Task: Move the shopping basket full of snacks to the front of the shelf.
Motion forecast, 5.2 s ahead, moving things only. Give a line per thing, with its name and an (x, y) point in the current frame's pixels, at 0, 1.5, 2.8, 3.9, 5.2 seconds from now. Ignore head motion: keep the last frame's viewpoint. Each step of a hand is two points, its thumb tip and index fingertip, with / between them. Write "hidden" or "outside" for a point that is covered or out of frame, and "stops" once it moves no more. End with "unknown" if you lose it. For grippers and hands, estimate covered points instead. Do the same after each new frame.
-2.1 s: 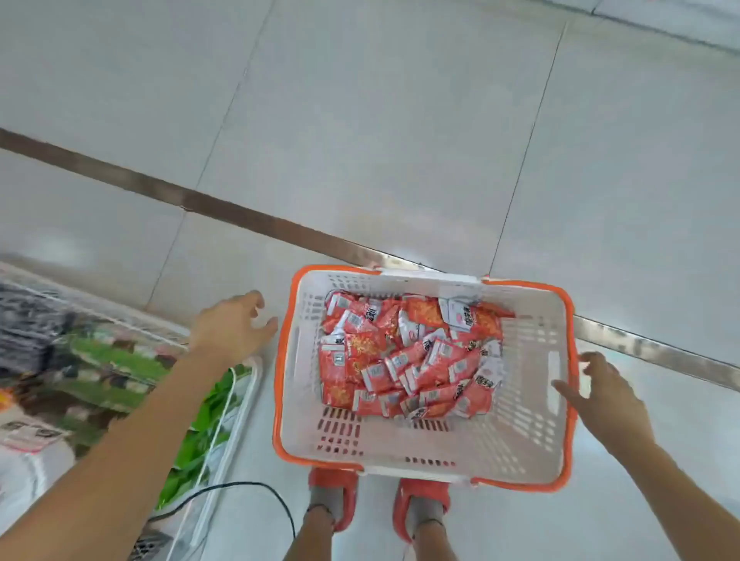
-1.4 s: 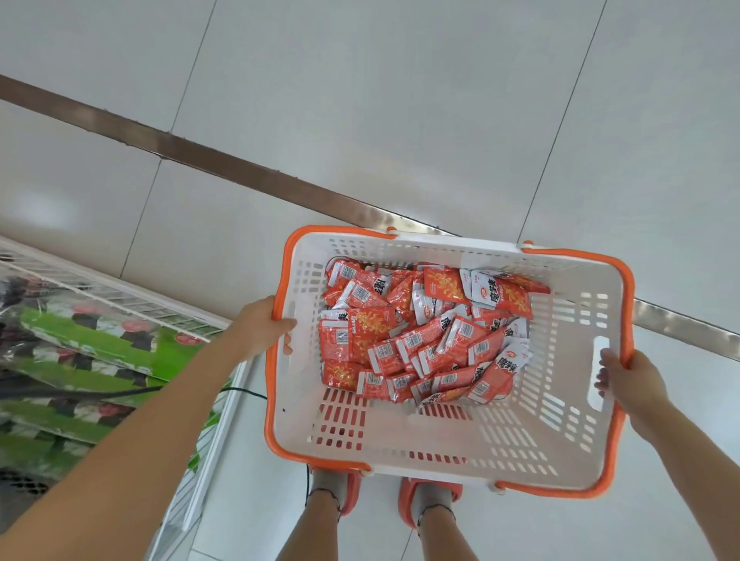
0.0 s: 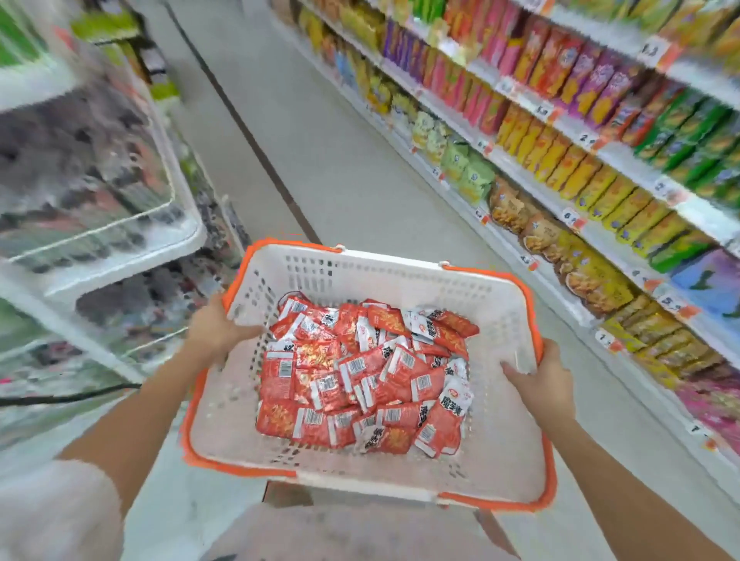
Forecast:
white shopping basket with orange handles: (372, 376) outside hidden hidden outside
right hand: (505, 360)/(533, 343) outside outside unknown

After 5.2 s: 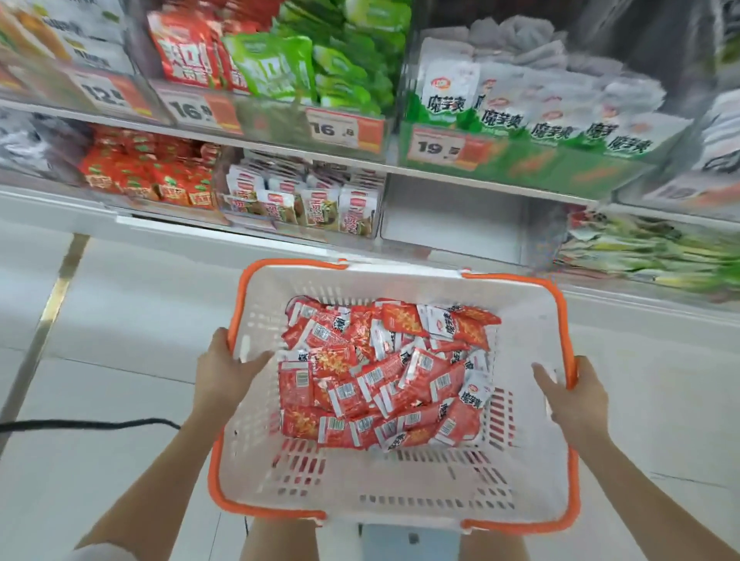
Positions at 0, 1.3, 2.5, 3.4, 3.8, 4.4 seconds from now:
white shopping basket with orange handles: (395, 393) (423, 338) (423, 372) (425, 377) (425, 373) (417, 353)
left hand: (270, 349)/(241, 352) (354, 320)/(338, 318) (351, 330)/(332, 308) (351, 331)/(332, 308) (353, 325)/(330, 309) (408, 357)/(399, 335)
right hand: (536, 364)/(562, 384) (491, 345)/(503, 354) (489, 345)/(499, 351) (490, 345)/(500, 348) (492, 339)/(502, 346) (421, 363)/(431, 332)

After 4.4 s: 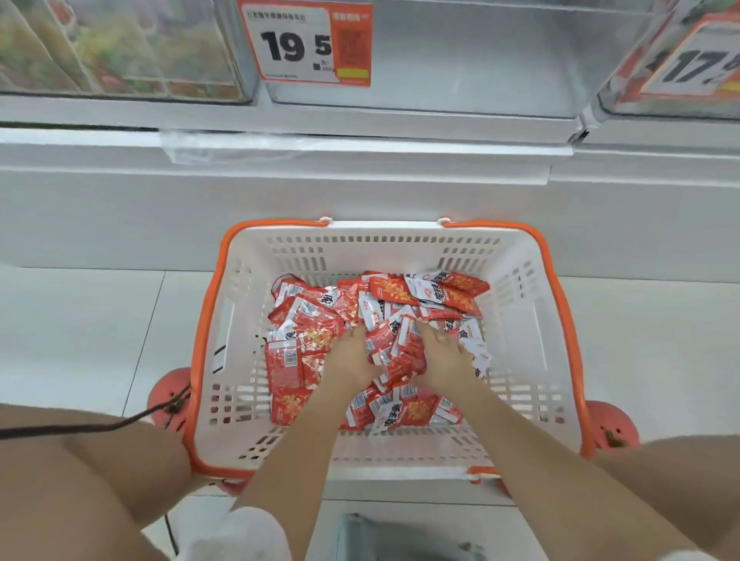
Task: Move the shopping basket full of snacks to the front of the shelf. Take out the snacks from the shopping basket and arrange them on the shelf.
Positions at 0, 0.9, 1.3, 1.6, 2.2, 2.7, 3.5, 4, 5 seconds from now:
bunch of red and white snack packets: hidden (406, 280) (388, 182) (379, 117) (422, 142) (411, 78) (405, 115) (406, 137) (373, 145)
left hand: (384, 366)/(363, 329) (378, 263)/(388, 280) (400, 196)/(425, 188) (403, 148)/(424, 106) (428, 162)/(414, 120) (431, 135)/(395, 37) (442, 165)/(443, 145) (455, 156)/(462, 156) (421, 146)/(442, 129)
right hand: (409, 374)/(419, 316) (405, 298)/(418, 272) (393, 203)/(402, 154) (403, 161)/(360, 73) (442, 119)/(420, 125) (407, 81)/(408, 35) (391, 17)/outside (380, 29)/(413, 33) (375, 41)/outside

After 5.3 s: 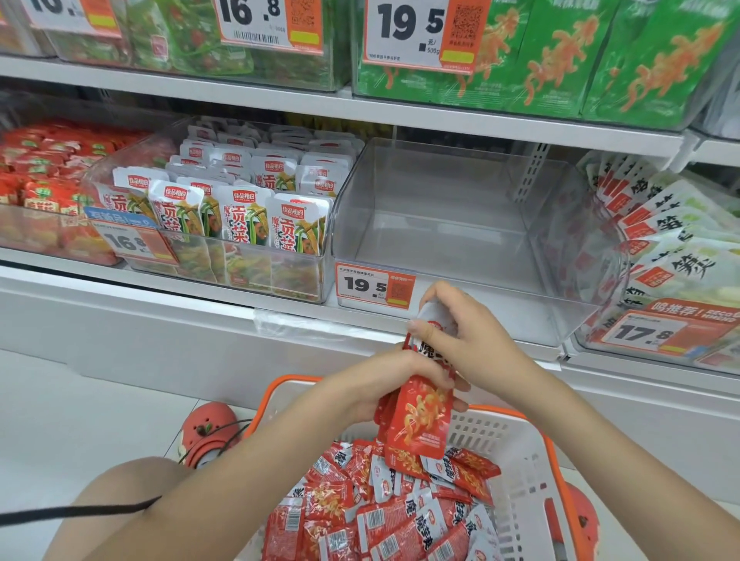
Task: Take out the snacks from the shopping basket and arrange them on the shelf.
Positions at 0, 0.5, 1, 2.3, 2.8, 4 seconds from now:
bunch of red and white snack packets: (421, 382) (445, 340) (468, 249) (393, 187) stops
left hand: (449, 384)/(467, 383) (451, 400)/(468, 380) (419, 300)/(413, 280) (379, 290)/(370, 274) (378, 290)/(370, 273) (304, 476)/(315, 476)
right hand: (405, 320)/(417, 313) (431, 294)/(451, 259) (457, 264)/(454, 255) (389, 199)/(396, 195) (380, 196)/(410, 201) (388, 480)/(388, 454)

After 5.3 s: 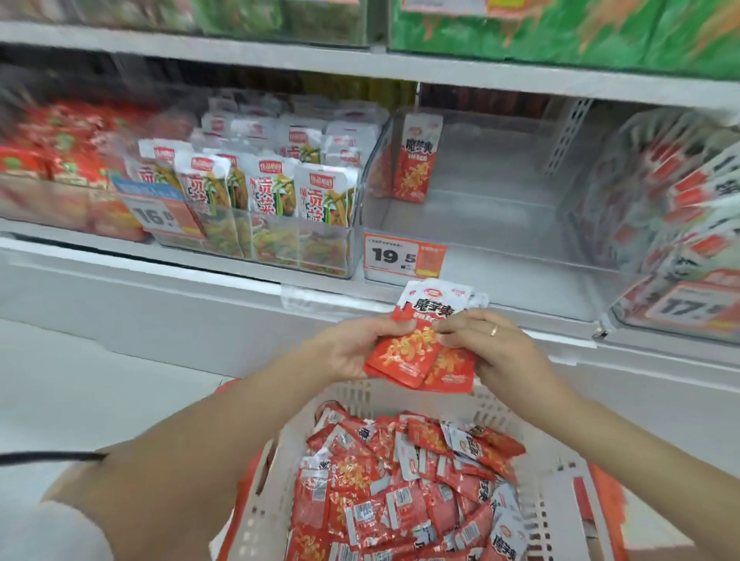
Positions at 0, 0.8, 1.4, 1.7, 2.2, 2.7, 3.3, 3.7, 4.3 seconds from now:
bunch of red and white snack packets: (428, 335) (461, 309) (453, 297) (451, 302) (457, 326) (481, 292) (476, 301) (462, 294) (480, 296)
left hand: (427, 328)/(427, 329) (428, 303)/(440, 289) (446, 314)/(449, 301) (463, 335)/(469, 323) (468, 369)/(489, 364) (473, 305)/(488, 315) (481, 379)/(499, 350) (464, 356)/(467, 342) (484, 367)/(487, 354)
right hand: (458, 339)/(439, 336) (457, 301)/(465, 275) (458, 298)/(449, 268) (446, 304)/(445, 271) (444, 309)/(436, 289) (450, 292)/(447, 252) (449, 302)/(439, 262) (445, 278)/(497, 227) (463, 262)/(505, 242)

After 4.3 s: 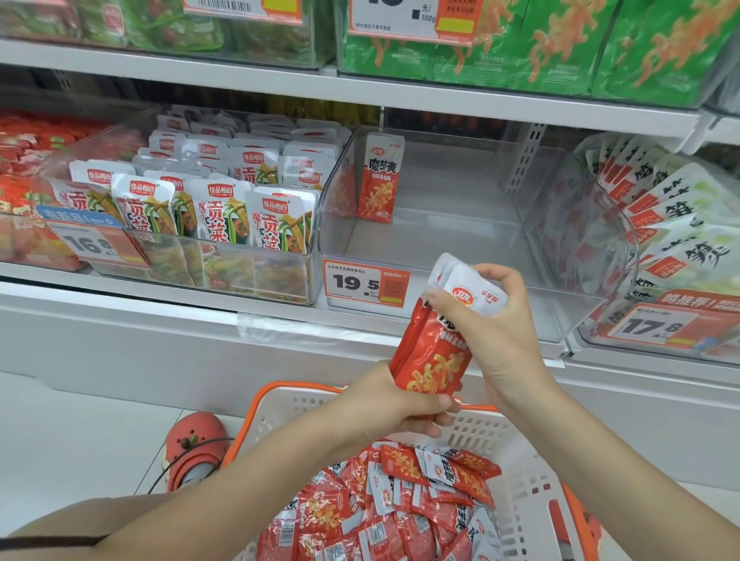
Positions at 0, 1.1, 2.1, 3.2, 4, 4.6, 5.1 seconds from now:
bunch of red and white snack packets: (445, 327) (384, 173) (378, 182) stops
bunch of red and white snack packets: hidden hidden hidden hidden (375, 477) (402, 416) (385, 387)
left hand: (452, 403)/(455, 387) (317, 280)/(357, 246) (310, 280)/(357, 248) (351, 447)/(370, 431) (354, 507)/(356, 480) (403, 436)/(398, 416) (374, 403)/(385, 389)
right hand: (426, 291)/(468, 268) (375, 179)/(382, 167) (372, 223)/(394, 188) (421, 479)/(405, 455) (395, 509)/(397, 448) (407, 395)/(404, 390) (418, 374)/(407, 365)

